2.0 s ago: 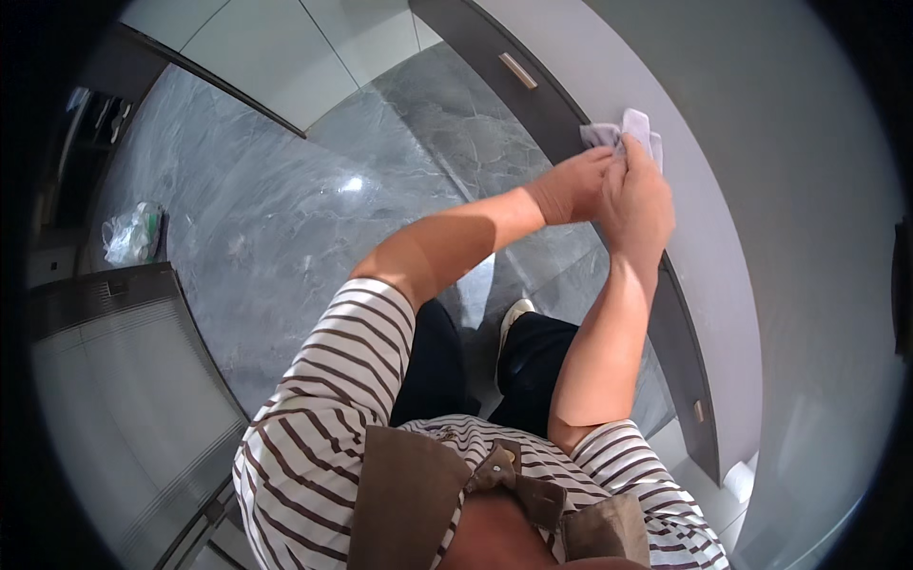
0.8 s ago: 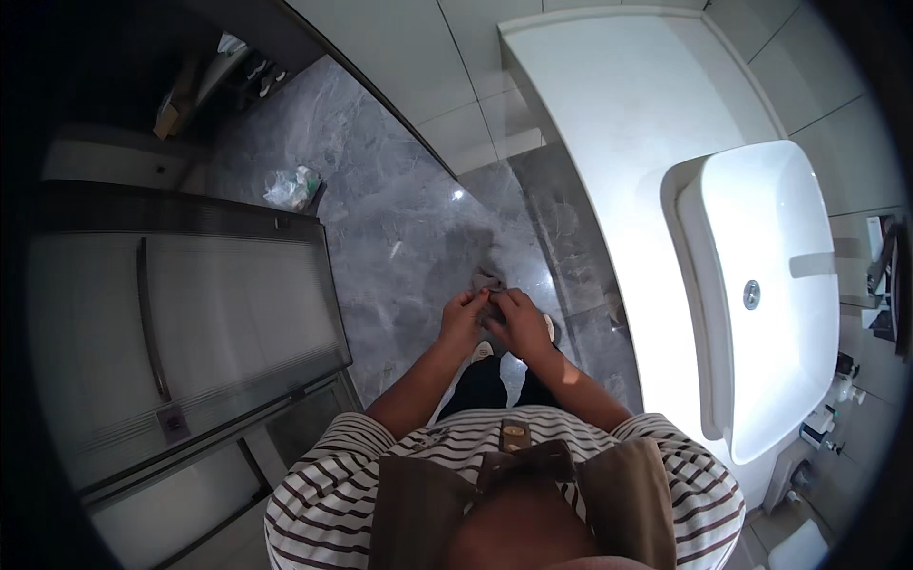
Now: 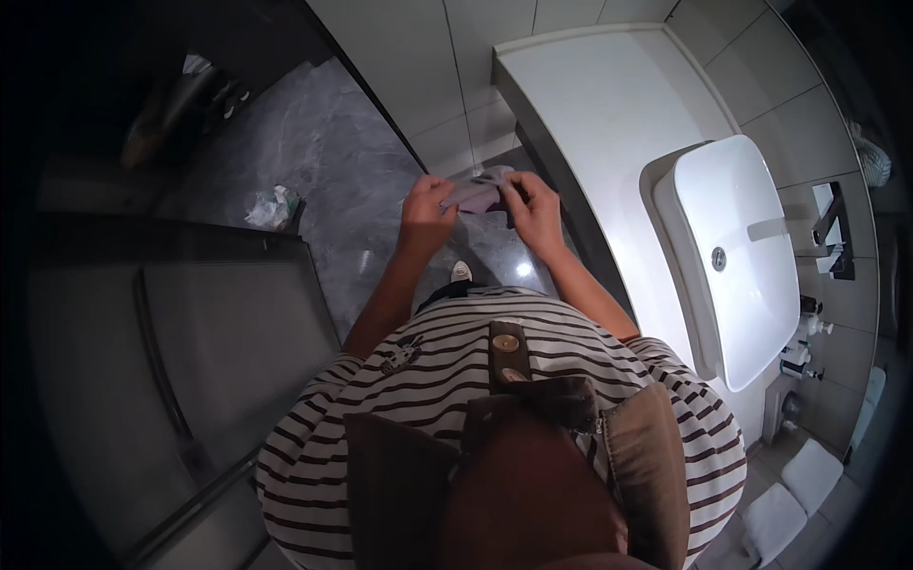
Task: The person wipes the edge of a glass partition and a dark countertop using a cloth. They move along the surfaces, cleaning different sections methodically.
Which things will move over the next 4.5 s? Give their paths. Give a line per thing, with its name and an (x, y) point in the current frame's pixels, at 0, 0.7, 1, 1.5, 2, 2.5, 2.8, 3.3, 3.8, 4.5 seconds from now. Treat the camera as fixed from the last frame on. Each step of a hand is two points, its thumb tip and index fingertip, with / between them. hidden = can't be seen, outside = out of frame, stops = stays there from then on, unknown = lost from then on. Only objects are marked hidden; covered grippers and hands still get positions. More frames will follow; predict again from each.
light purple cleaning cloth: (481, 192) (423, 160) (437, 101) outside (403, 3) outside outside outside (398, 15) (319, 30)
left hand: (450, 201)/(450, 181) (384, 140)/(387, 135) (397, 85)/(402, 75) (396, 14)/(397, 6) (326, 27)/(315, 36) (335, 12)/(328, 13) (347, 2)/(337, 7) (337, 14)/(330, 14) (342, 18)/(332, 19) outside
right hand: (508, 186)/(510, 182) (463, 136)/(462, 136) (479, 77)/(478, 70) (435, 8)/outside (375, 29)/outside (410, 3)/outside (383, 15)/outside outside (368, 38)/outside (303, 55)/(316, 11)

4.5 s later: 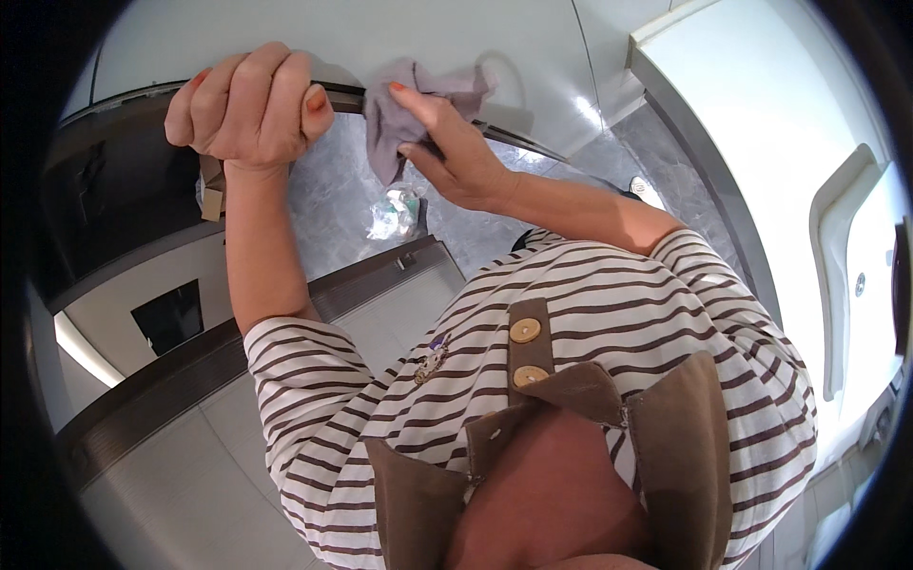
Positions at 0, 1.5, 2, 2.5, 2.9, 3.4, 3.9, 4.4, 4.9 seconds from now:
light purple cleaning cloth: (414, 111) (488, 237) (491, 224) (522, 208) (519, 213) (544, 217) (556, 220) (554, 217) (550, 212)
left hand: (315, 79)/(307, 59) (419, 307)/(381, 233) (449, 268)/(408, 206) (459, 258)/(417, 196) (502, 242)/(450, 181) (526, 236)/(485, 190) (561, 253)/(524, 209) (555, 243)/(518, 193) (562, 234)/(524, 193)
right hand: (410, 147)/(394, 90) (477, 250)/(471, 222) (484, 241)/(481, 206) (514, 224)/(507, 195) (515, 224)/(510, 194) (534, 226)/(536, 201) (548, 229)/(551, 204) (542, 223)/(555, 195) (537, 221)/(554, 190)

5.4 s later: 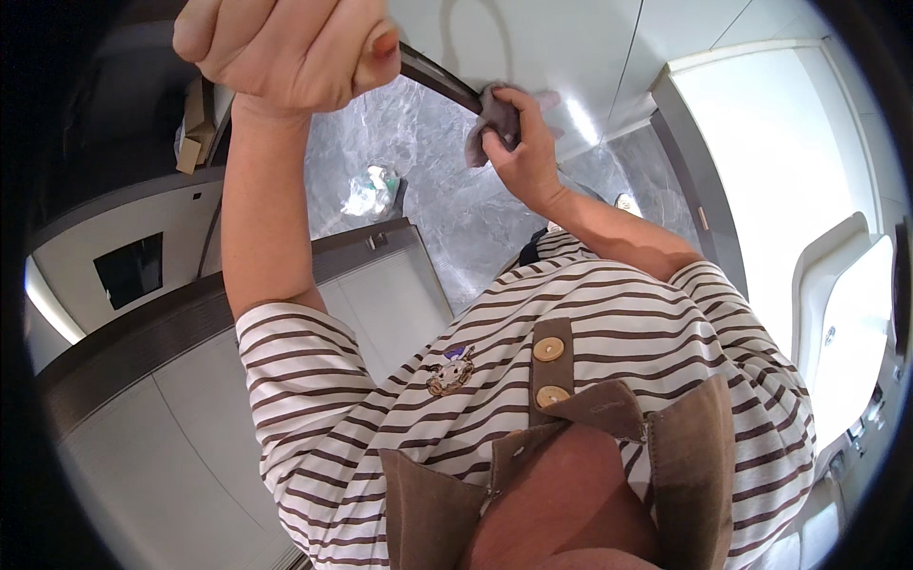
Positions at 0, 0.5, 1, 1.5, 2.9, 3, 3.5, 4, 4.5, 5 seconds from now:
light purple cleaning cloth: (496, 120) (472, 27) (467, 47) (499, 66) (502, 81) (489, 54) (462, 11) outside outside outside
left hand: (397, 17)/(368, 0) outside unknown
right hand: (491, 129)/(500, 96) (464, 37)/(476, 7) (457, 58)/(461, 33) (488, 80)/(493, 57) (492, 95)/(494, 71) (476, 72)/(479, 45) (451, 20)/outside outside outside outside

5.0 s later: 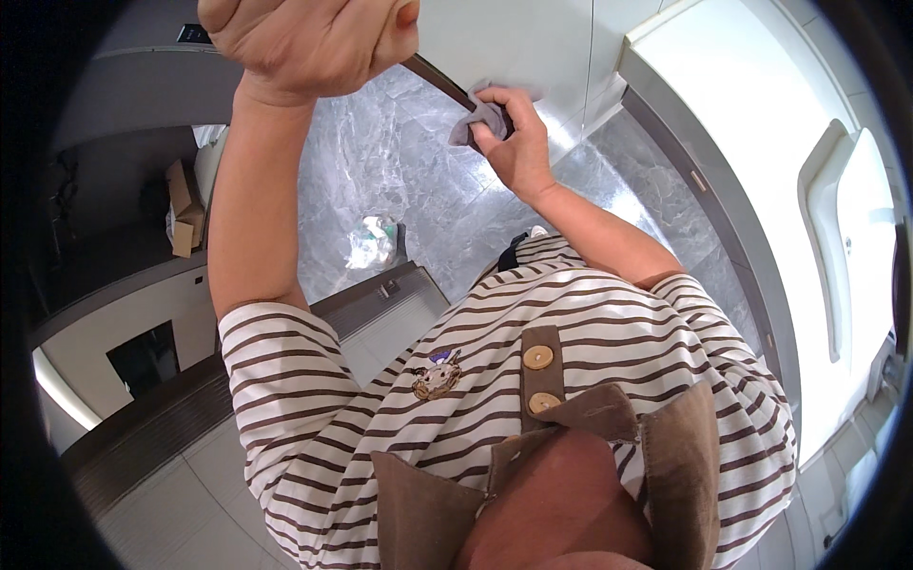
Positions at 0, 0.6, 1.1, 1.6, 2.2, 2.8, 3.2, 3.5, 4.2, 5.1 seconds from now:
light purple cleaning cloth: (486, 115) (499, 146) (508, 165) (529, 182) (539, 203) (535, 207) (525, 167) (482, 109) outside (266, 413)
left hand: outside (371, 46)/(337, 44) (370, 120)/(321, 94) (431, 224)/(361, 138) (499, 405)/(391, 245) (514, 365)/(398, 222) (436, 121)/(361, 76) outside unknown
right hand: (480, 123)/(484, 97) (492, 151)/(497, 130) (497, 174)/(504, 150) (515, 193)/(521, 171) (524, 211)/(531, 190) (517, 221)/(524, 199) (513, 175)/(516, 151) (460, 145)/(457, 88) unknown

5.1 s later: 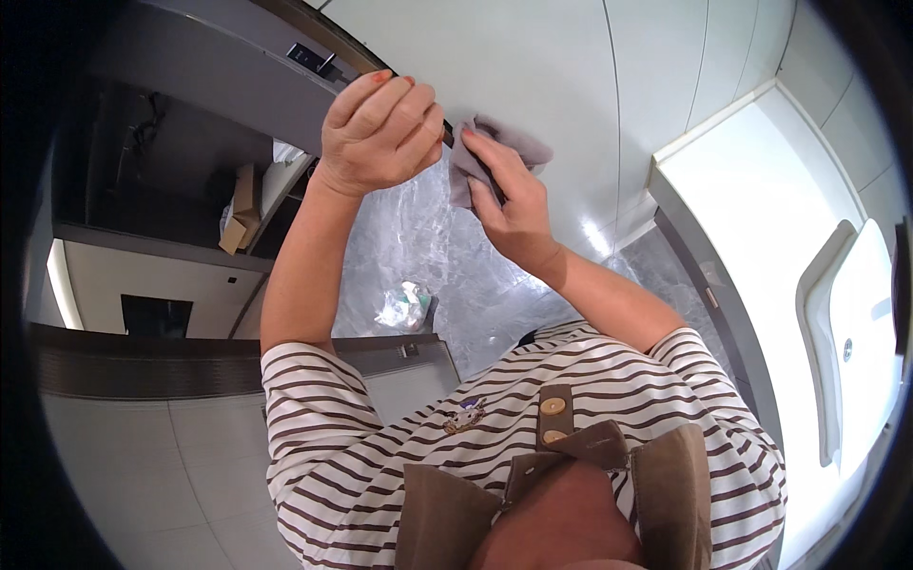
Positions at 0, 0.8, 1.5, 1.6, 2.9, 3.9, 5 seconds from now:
light purple cleaning cloth: (489, 157) (565, 156) (589, 198) (589, 200) (587, 232) (570, 248) (555, 267)
left hand: (434, 119)/(430, 110) (549, 134)/(549, 127) (601, 181)/(595, 179) (599, 181)/(593, 179) (595, 181)/(581, 183) (556, 201)/(541, 206) (524, 238)/(509, 245)
right hand: (480, 181)/(470, 134) (551, 164)/(555, 135) (577, 210)/(581, 194) (578, 213)/(581, 196) (578, 242)/(578, 229) (565, 258)/(563, 246) (552, 276)/(546, 266)

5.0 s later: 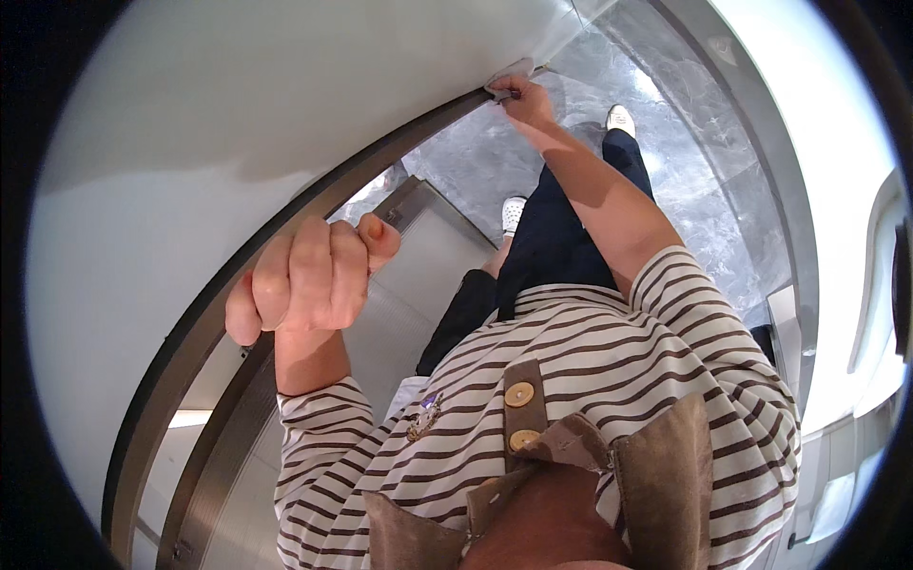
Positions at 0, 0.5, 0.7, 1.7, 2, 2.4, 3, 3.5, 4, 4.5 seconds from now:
light purple cleaning cloth: (508, 83) (509, 88) (505, 108) (511, 76) (497, 95) (442, 87) (418, 93) (434, 94) (389, 106) (398, 116)
left hand: (356, 207)/(335, 233) (362, 194)/(337, 222) (375, 177)/(349, 203) (415, 99)/(392, 141) (408, 103)/(386, 140) (400, 122)/(379, 153) (347, 137)/(332, 168) (344, 142)/(329, 179) (345, 143)/(330, 172) (362, 140)/(347, 169)
right hand: (506, 99)/(493, 84) (515, 92)/(508, 77) (512, 93)/(506, 76) (502, 79)/(494, 69) (485, 77)/(475, 66) (438, 108)/(425, 81) (412, 110)/(397, 88) (427, 99)/(411, 83) (383, 122)/(352, 102) (398, 117)/(371, 97)

